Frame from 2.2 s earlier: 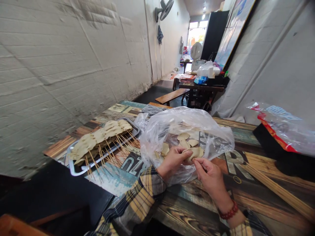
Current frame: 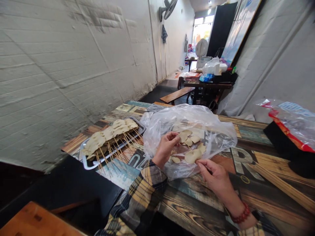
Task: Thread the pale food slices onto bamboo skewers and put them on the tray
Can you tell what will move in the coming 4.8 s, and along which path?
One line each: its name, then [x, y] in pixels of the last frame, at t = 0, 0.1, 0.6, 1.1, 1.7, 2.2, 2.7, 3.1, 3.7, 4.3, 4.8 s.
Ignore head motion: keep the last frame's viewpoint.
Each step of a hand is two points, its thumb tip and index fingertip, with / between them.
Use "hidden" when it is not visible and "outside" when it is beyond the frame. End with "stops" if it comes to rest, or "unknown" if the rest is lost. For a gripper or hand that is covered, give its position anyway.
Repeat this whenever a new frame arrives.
pale food slice: [178, 138] [180, 136] [181, 138] [182, 140] [183, 139] [182, 139] [183, 140] stops
left hand: [183, 138]/[180, 137] [183, 139]/[180, 137] [183, 140]/[181, 138] [184, 141]/[183, 141] [185, 141]/[182, 140] [183, 140]/[181, 140] [184, 141]/[181, 141] [184, 140]/[182, 140] [185, 141]/[183, 143] [187, 140]/[189, 143] [185, 138]/[184, 144]

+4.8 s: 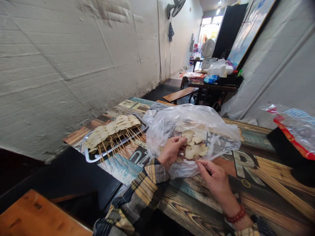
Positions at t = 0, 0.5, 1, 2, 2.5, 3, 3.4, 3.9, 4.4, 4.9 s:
bamboo skewer with pale slices: [194, 155] [195, 155] [196, 155] [198, 155] [207, 151] [204, 150] [202, 152] [197, 155] [194, 157] [194, 157]
pale food slice: [187, 140] [189, 142] [190, 144] [193, 147] [204, 142] [201, 144] [199, 144] [193, 148] [188, 150] [188, 151]
pale food slice: hidden hidden hidden hidden [174, 128] [172, 129] [177, 134] [182, 138] [180, 136] [180, 135]
left hand: [188, 138]/[187, 143] [192, 141]/[191, 147] [194, 143]/[192, 148] [197, 146]/[197, 149] [170, 133]/[173, 134] [168, 141]/[170, 142] [178, 137]/[176, 139] [184, 138]/[182, 136] [181, 137]/[177, 136] [180, 137]/[177, 135]
right hand: [199, 163]/[195, 165] [200, 164]/[196, 165] [200, 164]/[196, 165] [201, 161]/[198, 165] [210, 156]/[207, 163] [207, 159]/[204, 162] [206, 158]/[203, 163] [201, 163]/[198, 167] [198, 166]/[194, 168] [197, 166]/[194, 169]

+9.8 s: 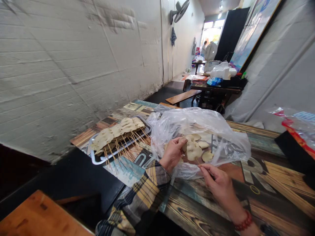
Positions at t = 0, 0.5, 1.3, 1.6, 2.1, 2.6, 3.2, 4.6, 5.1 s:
bamboo skewer with pale slices: [196, 156] [196, 156] [199, 156] [211, 150] [213, 148] [216, 148] [222, 146] [213, 152] [208, 154]
pale food slice: [192, 148] [193, 149] [196, 149] [209, 142] [211, 141] [213, 142] [220, 140] [209, 146] [203, 150]
pale food slice: [188, 140] [189, 141] [193, 142] [206, 136] [209, 136] [211, 136] [218, 134] [206, 140] [200, 144]
pale food slice: hidden hidden hidden hidden hidden hidden hidden [190, 141] [192, 135]
left hand: [188, 139]/[189, 141] [191, 141]/[189, 144] [192, 142]/[193, 145] [181, 133]/[181, 134] [180, 136]/[182, 135] [176, 144]/[179, 144] [205, 148]/[205, 146] [192, 146]/[185, 146] [197, 144]/[190, 145]
right hand: [202, 168]/[198, 170] [203, 168]/[198, 170] [204, 166]/[200, 167] [217, 162]/[213, 161] [219, 160]/[214, 160] [223, 161]/[217, 160] [229, 158]/[223, 157] [224, 165]/[216, 165] [218, 168]/[210, 170]

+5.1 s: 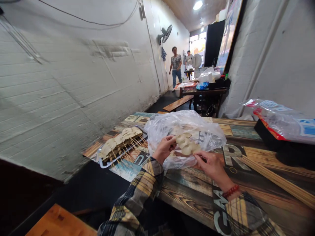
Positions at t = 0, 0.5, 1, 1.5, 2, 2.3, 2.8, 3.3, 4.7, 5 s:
pale food slice: [185, 143] [186, 141] [182, 147] stops
pale food slice: [182, 139] [183, 138] [179, 144] [180, 144] [179, 144] [180, 144] [181, 143] [180, 143] [179, 145] [179, 145]
pale food slice: [176, 133] [175, 131] [172, 136] [173, 137] [172, 136] [172, 136] [173, 136] [174, 137] stops
left hand: [180, 139]/[176, 141] [175, 135]/[175, 136] [171, 134]/[171, 137] [171, 134]/[172, 136] [171, 135]/[170, 136] [171, 135]/[170, 136] [171, 137]/[172, 137] [174, 138]/[173, 138] [172, 139]/[171, 141] [173, 138]/[172, 142]
right hand: [196, 155]/[192, 159] [198, 155]/[194, 156] [194, 161]/[190, 160] stops

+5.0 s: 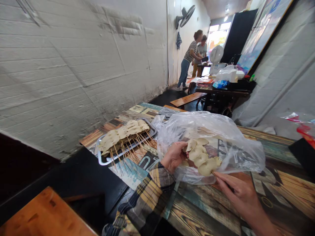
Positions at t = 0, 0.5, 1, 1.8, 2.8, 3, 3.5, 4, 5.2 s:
bamboo skewer with pale slices: [206, 163] [206, 162] [206, 162] [205, 161] [199, 159] [199, 160] [199, 158] [203, 154] [200, 151]
pale food slice: [191, 146] [194, 144] [194, 144] [194, 142] [190, 143] [189, 143] [190, 143] [194, 138] [192, 135]
right hand: [219, 181]/[212, 175] [218, 180]/[211, 175] [217, 179]/[211, 174] [214, 177]/[209, 173] [209, 176]/[203, 175] [208, 176]/[203, 175] [208, 175]/[203, 177] [211, 171]/[205, 173] [206, 170]/[201, 170]

